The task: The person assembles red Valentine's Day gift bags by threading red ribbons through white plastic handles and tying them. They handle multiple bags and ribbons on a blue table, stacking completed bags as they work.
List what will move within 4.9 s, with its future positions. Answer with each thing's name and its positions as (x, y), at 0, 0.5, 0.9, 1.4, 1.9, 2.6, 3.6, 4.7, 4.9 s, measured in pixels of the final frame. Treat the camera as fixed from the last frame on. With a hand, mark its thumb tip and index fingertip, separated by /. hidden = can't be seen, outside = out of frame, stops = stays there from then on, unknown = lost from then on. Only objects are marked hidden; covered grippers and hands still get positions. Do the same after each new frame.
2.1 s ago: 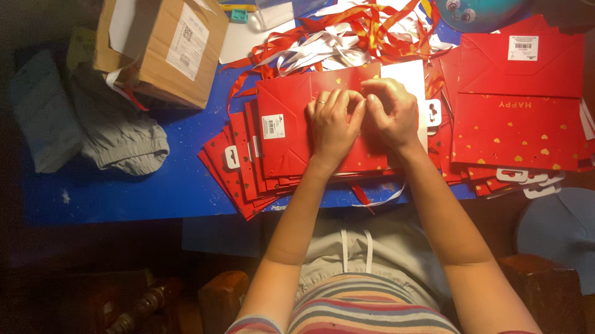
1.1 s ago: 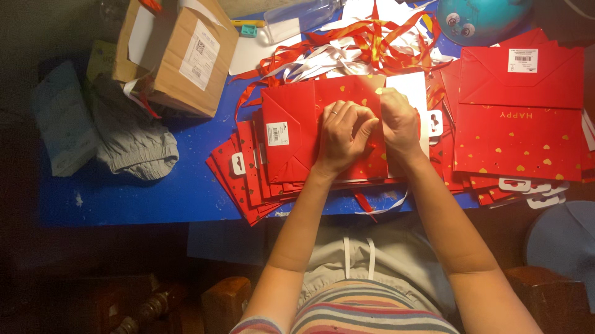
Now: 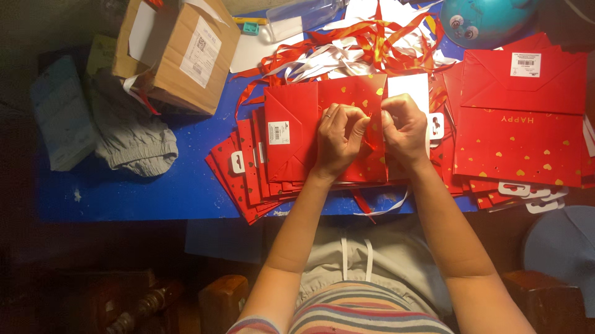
left hand: (369, 117)/(360, 118) (375, 123)/(365, 120) (371, 125)/(368, 118) (367, 128)/(368, 123) (367, 115)/(364, 110) (359, 112)/(353, 110) (365, 107)/(360, 105) (367, 111)/(360, 109) (362, 107)/(355, 106)

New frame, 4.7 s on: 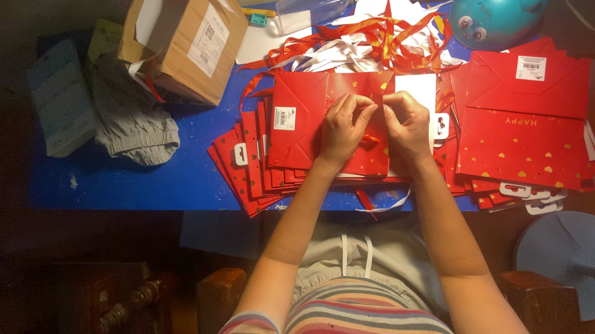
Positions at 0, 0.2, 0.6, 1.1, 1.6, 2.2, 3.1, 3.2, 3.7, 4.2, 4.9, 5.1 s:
red gift bag with gold hearts: (330, 122) (330, 122) (330, 122) (330, 123) (330, 121) (324, 96) stops
red satin ribbon: (369, 138) (368, 139) (369, 139) (365, 137) (315, 103) (317, 92) (325, 95) (325, 95) (318, 84) (325, 98) (300, 100) (301, 102)
left hand: (374, 107)/(367, 105) (370, 103)/(363, 102) (370, 104)/(365, 101) (364, 103)/(358, 100) (382, 144)/(370, 137) (360, 108)/(354, 109) (367, 114)/(363, 103) (361, 107)/(355, 101) (356, 119)/(360, 97) (368, 114)/(376, 90) (362, 107)/(354, 107) (354, 105)/(349, 103)
right hand: (384, 105)/(383, 102) (382, 106)/(381, 102) (381, 111)/(380, 102) (380, 107)/(380, 105) (384, 104)/(382, 102) (375, 118)/(370, 104) (374, 118)/(375, 101) (372, 117)/(374, 101) (375, 118)/(370, 104) (380, 115)/(382, 109) (375, 115)/(374, 110) (375, 117)/(375, 107)

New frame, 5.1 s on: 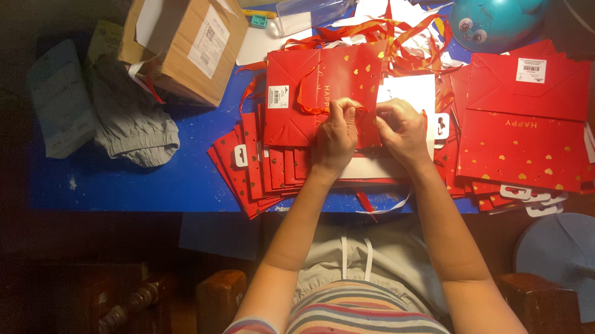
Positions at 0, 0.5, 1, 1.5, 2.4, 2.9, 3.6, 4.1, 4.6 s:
red satin ribbon: (301, 104) (298, 102) (289, 101) (293, 101) (300, 100) (304, 99) (305, 98) (314, 98) (312, 98)
left hand: (354, 107)/(349, 105) (371, 114)/(367, 107) (369, 114)/(366, 110) (369, 112)/(365, 108) (371, 113)/(363, 111) (370, 112)/(363, 111) (373, 113)/(356, 114) (349, 106)/(346, 113) (365, 113)/(361, 107)

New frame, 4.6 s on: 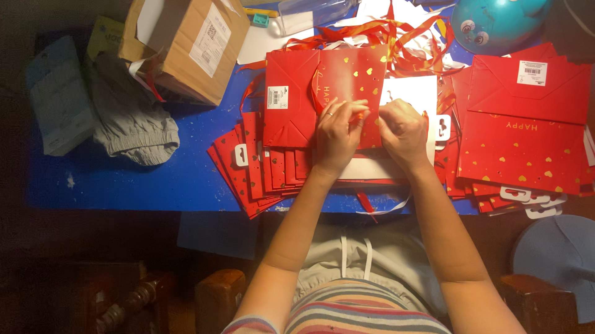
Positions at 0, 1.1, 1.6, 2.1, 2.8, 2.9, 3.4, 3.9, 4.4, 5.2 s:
left hand: (367, 113)/(363, 108) (370, 115)/(368, 110) (370, 116)/(367, 109) (370, 115)/(367, 110) (370, 115)/(368, 110) (370, 115)/(368, 109) (370, 114)/(363, 109) (354, 105)/(348, 107) (369, 116)/(362, 112) (360, 110)/(355, 107)

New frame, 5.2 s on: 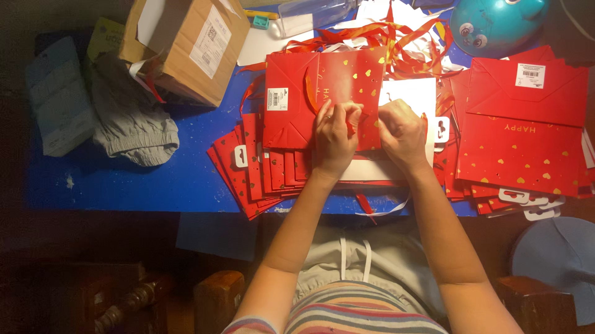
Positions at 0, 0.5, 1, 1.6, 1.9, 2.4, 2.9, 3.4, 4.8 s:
left hand: (359, 112)/(354, 109) (363, 114)/(356, 112) (368, 115)/(364, 109) (367, 116)/(363, 111) (369, 117)/(365, 114) (370, 118)/(365, 105) (369, 116)/(365, 112) (369, 116)/(362, 115) (377, 118)/(356, 127)
right hand: (380, 119)/(377, 112) (383, 119)/(384, 115) (376, 122)/(374, 106) (376, 122)/(378, 109) (379, 121)/(383, 114) (384, 116)/(390, 99) (380, 114)/(387, 88) (380, 119)/(379, 105) (379, 119)/(376, 107)

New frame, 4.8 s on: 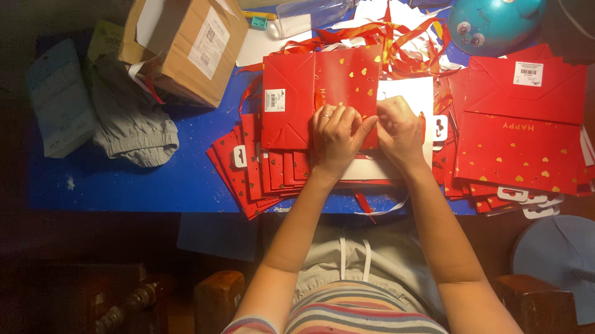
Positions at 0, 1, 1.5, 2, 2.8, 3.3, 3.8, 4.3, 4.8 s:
red satin ribbon: (318, 100) (321, 99) (356, 123) (326, 101) (355, 120) (358, 116) (400, 118) (395, 123) (397, 117)
left hand: (375, 118)/(354, 126) (366, 115)/(359, 109) (366, 117)/(362, 113) (367, 115)/(363, 110) (365, 115)/(361, 110) stops
right hand: (377, 118)/(374, 107) (381, 113)/(380, 108) (383, 114)/(378, 100) (388, 105)/(387, 104) (382, 115)/(381, 109) (382, 115)/(380, 99) (387, 106)/(388, 105) (382, 117)/(381, 111) (378, 120)/(378, 105)

